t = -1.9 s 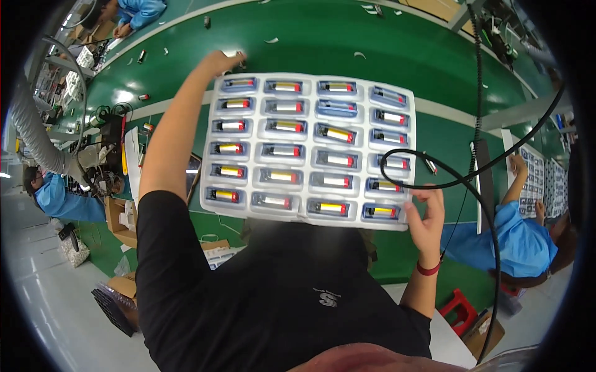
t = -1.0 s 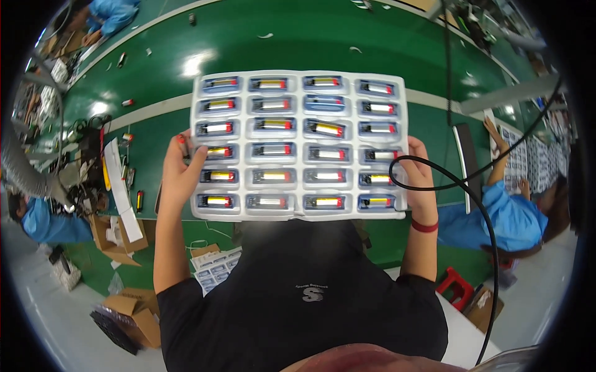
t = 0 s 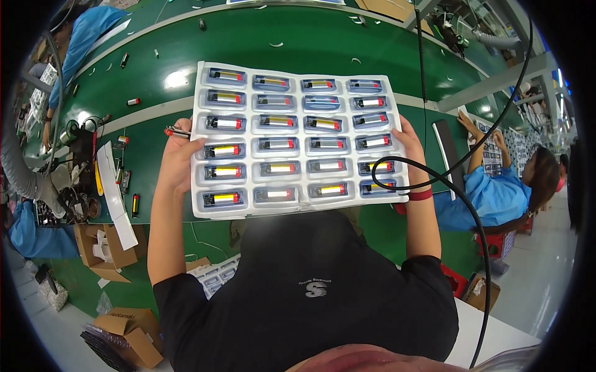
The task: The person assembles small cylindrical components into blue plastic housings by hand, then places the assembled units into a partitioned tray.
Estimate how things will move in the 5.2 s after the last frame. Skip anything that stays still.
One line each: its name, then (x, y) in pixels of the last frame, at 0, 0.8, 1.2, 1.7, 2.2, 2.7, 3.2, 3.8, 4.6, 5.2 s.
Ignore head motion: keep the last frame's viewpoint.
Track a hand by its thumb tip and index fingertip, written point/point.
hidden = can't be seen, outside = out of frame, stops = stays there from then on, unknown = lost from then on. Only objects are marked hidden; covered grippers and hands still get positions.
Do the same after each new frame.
white partitioned tray of assembled units: (301, 139) (315, 74) (321, 4) (317, 48) stops
red-capped battery component: (178, 133) (162, 70) (213, 9) (238, 21) (274, 76) (264, 72) (260, 71) (251, 75) (259, 70) (211, 68)
red-capped battery component: (133, 101) (133, 101) (133, 101) (133, 101) (133, 101) (133, 101) (133, 101) (133, 101) (133, 101) (169, 82)
blue plastic housing: hidden hidden (222, 101) (222, 101) (236, 117) (234, 72) (241, 77) (243, 79) (250, 68) (201, 68)
left hand: (206, 141)/(192, 131) (193, 79)/(191, 58) (234, 15)/(228, 7) (245, 31)/(244, 29) (247, 98)/(252, 87) (228, 87)/(228, 78) (231, 62)/(252, 61) (234, 67)/(258, 64) (253, 74)/(259, 60) (203, 70)/(210, 57)
right hand: (394, 131)/(389, 114) (402, 75)/(390, 58) (385, 24)/(379, 16) (384, 48)/(385, 42) (281, 74)/(277, 69) (280, 68)/(274, 64) (275, 63)/(271, 59) (263, 74)/(261, 67) (270, 71)/(268, 57) (226, 68)/(224, 59)

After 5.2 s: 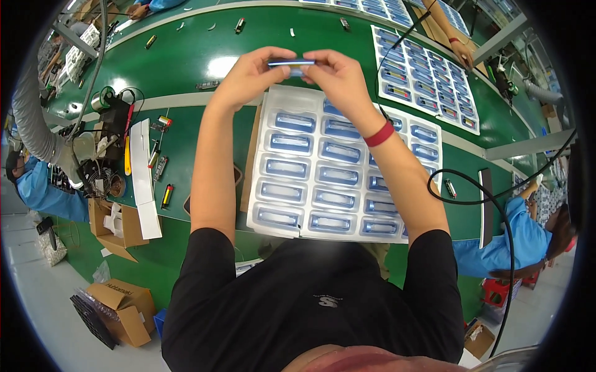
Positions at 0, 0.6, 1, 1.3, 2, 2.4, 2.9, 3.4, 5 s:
red-capped battery component: (292, 64) (295, 95) stops
red-capped battery component: (258, 65) (275, 63) (329, 88) (321, 91) (318, 102) (314, 101) (310, 110) (309, 109) hidden
blue plastic housing: (292, 62) (291, 97) stops
blue plastic housing: (294, 122) (294, 122) (296, 120) (289, 89) (300, 97) (300, 108) (305, 110) (305, 111) (294, 97)
left hand: (283, 65)/(291, 51) (270, 70)/(272, 60) (284, 125)/(287, 115) (284, 95)/(290, 88) (298, 110)/(306, 95) (288, 97)/(309, 92) (286, 97)/(314, 95) (285, 92)/(317, 95) (279, 105)/(286, 92)
right hand: (308, 68)/(306, 58) (305, 76)/(309, 61) (341, 83)/(335, 79) (340, 88)/(334, 80) (335, 97)/(330, 93) (334, 100)/(331, 93) (327, 109)/(325, 103) (327, 107)/(325, 101) (307, 104)/(305, 92)

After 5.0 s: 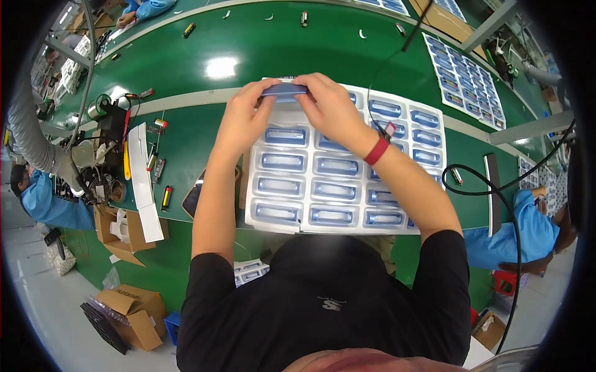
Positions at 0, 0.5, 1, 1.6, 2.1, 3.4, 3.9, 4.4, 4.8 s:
red-capped battery component: hidden (293, 79) (316, 70) (294, 101) (289, 100) hidden (283, 141) (285, 140) (290, 141)
red-capped battery component: (158, 169) (158, 169) (158, 169) (158, 169) (158, 169) (158, 169) (158, 169) (159, 171) (266, 149)
blue plastic housing: (284, 90) (279, 119) stops
blue plastic housing: (285, 136) (285, 136) (280, 108) (291, 102) (288, 98) (278, 89) (285, 142) stops
left hand: (271, 100)/(277, 86) (273, 113)/(279, 105) (282, 122)/(283, 108) (277, 87)/(303, 89) (292, 100)/(304, 89) (280, 95)/(286, 81) (149, 140)/(148, 134) (164, 172)/(158, 167) (267, 159)/(266, 135)
right hand: (299, 97)/(296, 85) (301, 82)/(300, 76) (339, 66)/(329, 67) (321, 94)/(316, 87) (309, 98)/(309, 88) (297, 91)/(294, 78) (309, 126)/(308, 120) (307, 129)/(311, 128) (286, 150)/(274, 128)

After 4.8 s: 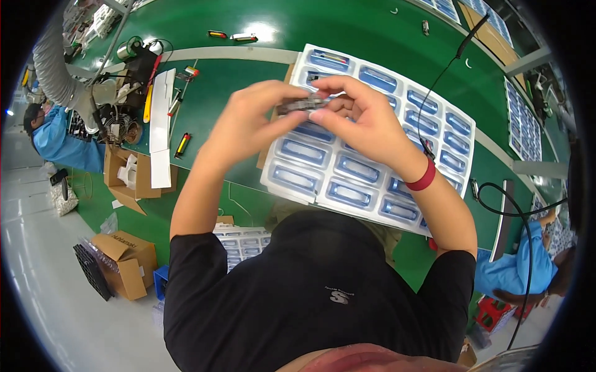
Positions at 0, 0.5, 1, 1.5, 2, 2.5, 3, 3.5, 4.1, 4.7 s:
red-capped battery component: (303, 105) (381, 98) (388, 94) (369, 84) (367, 93) (368, 94) (369, 95) (371, 92) (367, 93) hidden
blue plastic housing: (314, 130) (318, 119) (367, 81) (370, 81) (363, 93) (366, 95) (365, 96) (368, 93) (365, 94) (367, 85)
left hand: (299, 119)/(303, 95) (304, 124)/(305, 118) (350, 65)/(369, 72) (363, 92)/(375, 77) (362, 100)/(372, 84) (347, 76)/(373, 87) (347, 80)/(371, 84) (348, 78)/(373, 81) (351, 82)/(374, 85) (352, 93)/(363, 76)
right hand: (321, 114)/(314, 89) (400, 100)/(394, 89) (411, 97)/(404, 83) (389, 97)/(390, 87) (389, 101)/(386, 91) (382, 104)/(383, 94) (383, 108)/(384, 99) (390, 107)/(392, 98) (384, 105)/(385, 96) (389, 102)/(388, 82)

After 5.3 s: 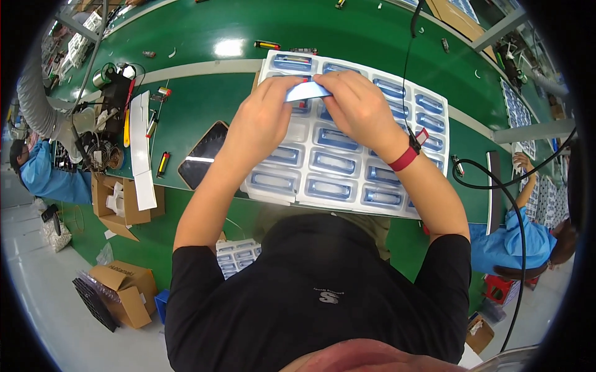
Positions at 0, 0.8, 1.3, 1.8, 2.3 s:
red-capped battery component: (304, 51) (327, 34) (339, 96) (337, 123) (326, 119)
blue plastic housing: (308, 91) (286, 130) stops
blue plastic housing: (277, 155) (282, 155) (282, 149) (315, 125) (321, 115)
left hand: (286, 101)/(295, 82) (263, 149)/(272, 140) (268, 149)/(270, 142) (294, 107)/(318, 107) (308, 110)/(331, 104)
right hand: (329, 98)/(320, 81) (329, 33)/(330, 27) (360, 92)/(348, 81) (361, 117)/(354, 103) (343, 122)/(341, 109)

